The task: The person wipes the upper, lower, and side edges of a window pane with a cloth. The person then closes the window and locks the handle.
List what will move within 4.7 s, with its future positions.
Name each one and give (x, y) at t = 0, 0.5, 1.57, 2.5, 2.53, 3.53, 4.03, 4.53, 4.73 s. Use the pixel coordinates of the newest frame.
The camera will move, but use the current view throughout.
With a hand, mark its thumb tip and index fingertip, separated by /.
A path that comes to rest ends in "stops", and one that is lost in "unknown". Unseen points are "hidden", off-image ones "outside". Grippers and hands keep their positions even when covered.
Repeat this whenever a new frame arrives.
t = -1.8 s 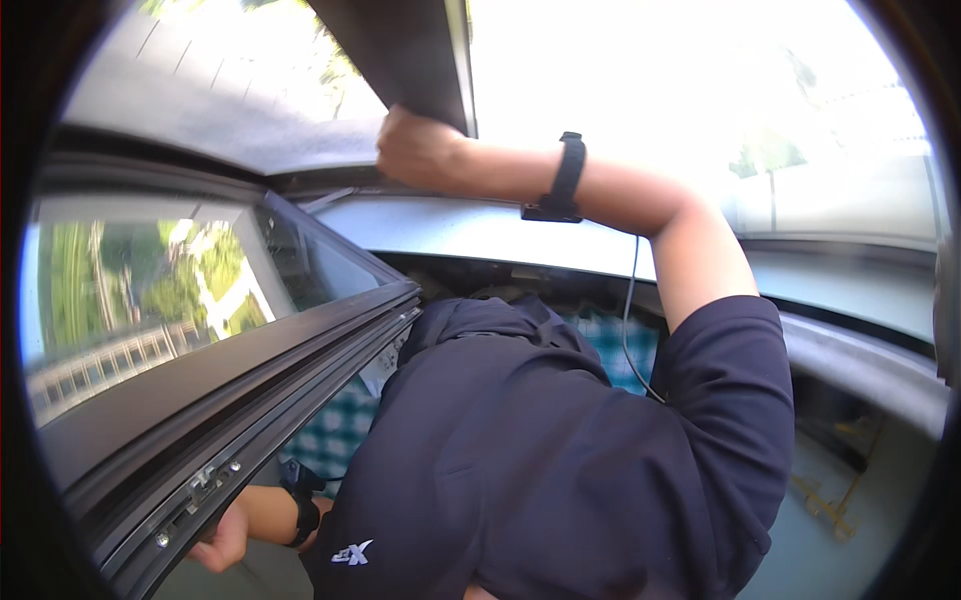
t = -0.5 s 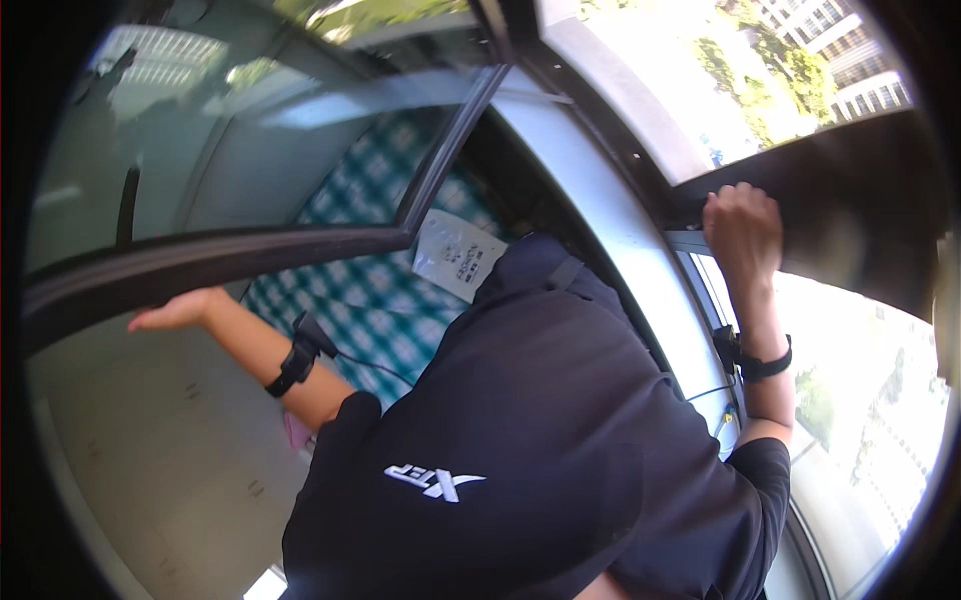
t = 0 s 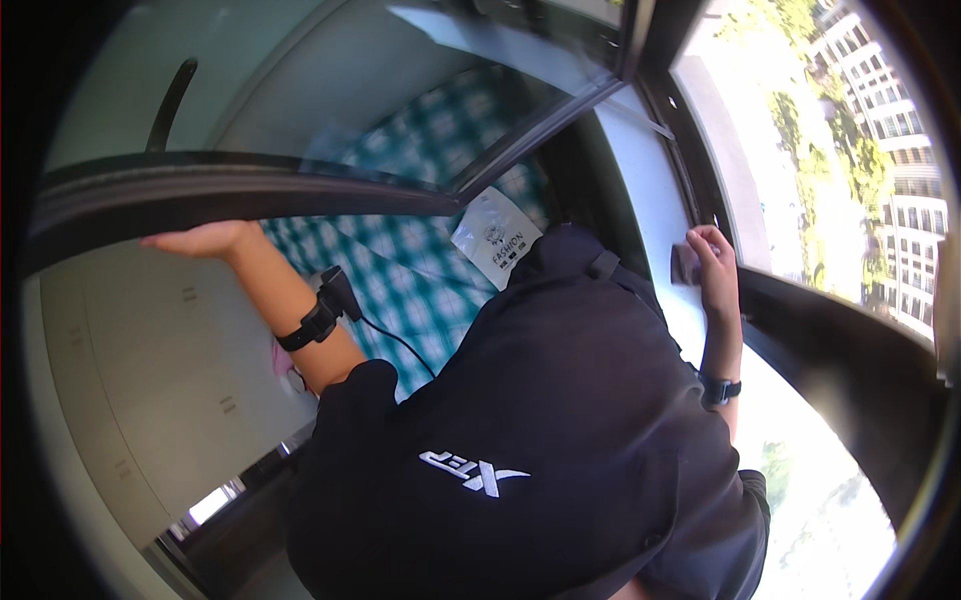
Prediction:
dark-framed glass window sash: (338, 90) (434, 16) outside (320, 72) (336, 66) (365, 14) (353, 13) (310, 100) (310, 107)
small lilac cloth: (685, 265) (446, 161) (302, 146) (362, 177) (378, 184) (369, 150) (351, 140) (314, 154) (337, 166)
left hand: (142, 244)/(138, 184) (186, 223)/(180, 182) (250, 162)/(267, 125) (285, 171)/(307, 137) (304, 172)/(324, 144) (351, 151)/(354, 136) (367, 144)/(341, 136) (307, 163)/(286, 158) (322, 173)/(274, 165)
right hand: (690, 228)/(690, 235) (443, 167)/(429, 140) (309, 136)/(300, 140) (367, 163)/(357, 169) (381, 173)/(372, 179) (380, 149)/(371, 156) (357, 135)/(347, 137) (318, 154)/(311, 158) (342, 163)/(338, 166)

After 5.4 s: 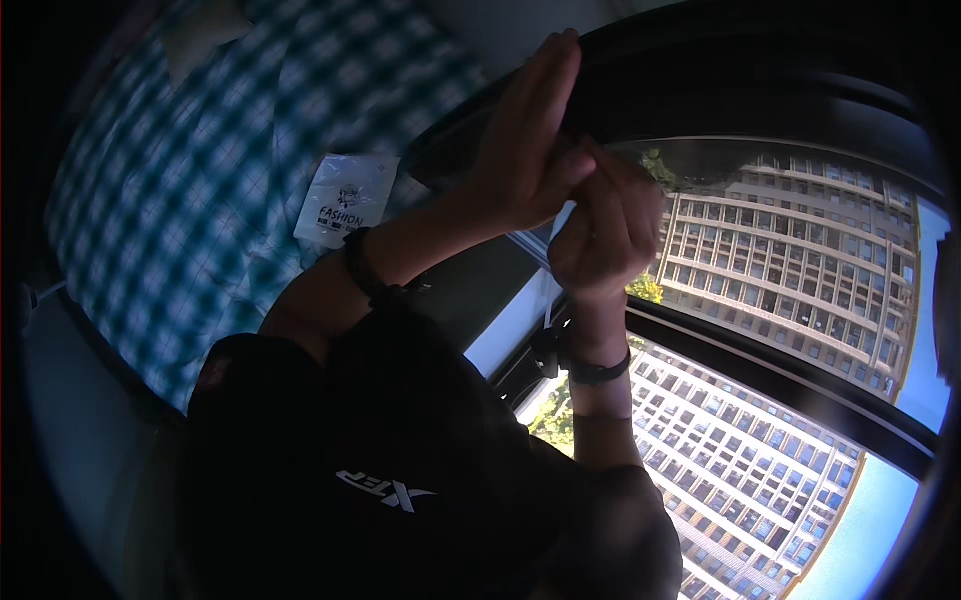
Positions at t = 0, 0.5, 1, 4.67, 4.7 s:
dark-framed glass window sash: (736, 232) (720, 217) (652, 218) (768, 269) (768, 269)
small lilac cloth: (560, 140) (592, 145) (588, 123) (448, 368) (443, 374)
left hand: (594, 147)/(573, 46) (634, 161)/(595, 33) (655, 130)/outside (460, 366)/(463, 361) (455, 372)/(460, 368)
right hand: (586, 177)/(577, 150) (771, 103)/(778, 63) (622, 37)/(648, 60) (463, 405)/(481, 406) (454, 416)/(470, 421)

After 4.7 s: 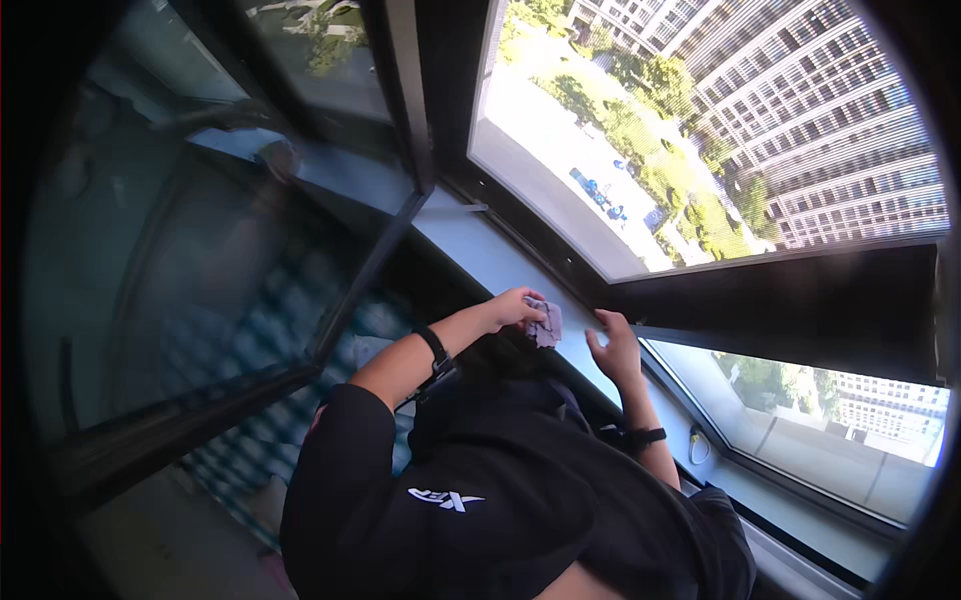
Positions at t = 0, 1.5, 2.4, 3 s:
small lilac cloth: (545, 322) (607, 431) (577, 462) hidden
left hand: (542, 314)/(544, 299) (637, 411)/(633, 401) (646, 410)/(669, 405) (644, 400)/(668, 392)
right hand: (583, 330)/(595, 308) (631, 426)/(619, 429) (590, 468)/(579, 467) (461, 470)/(456, 466)

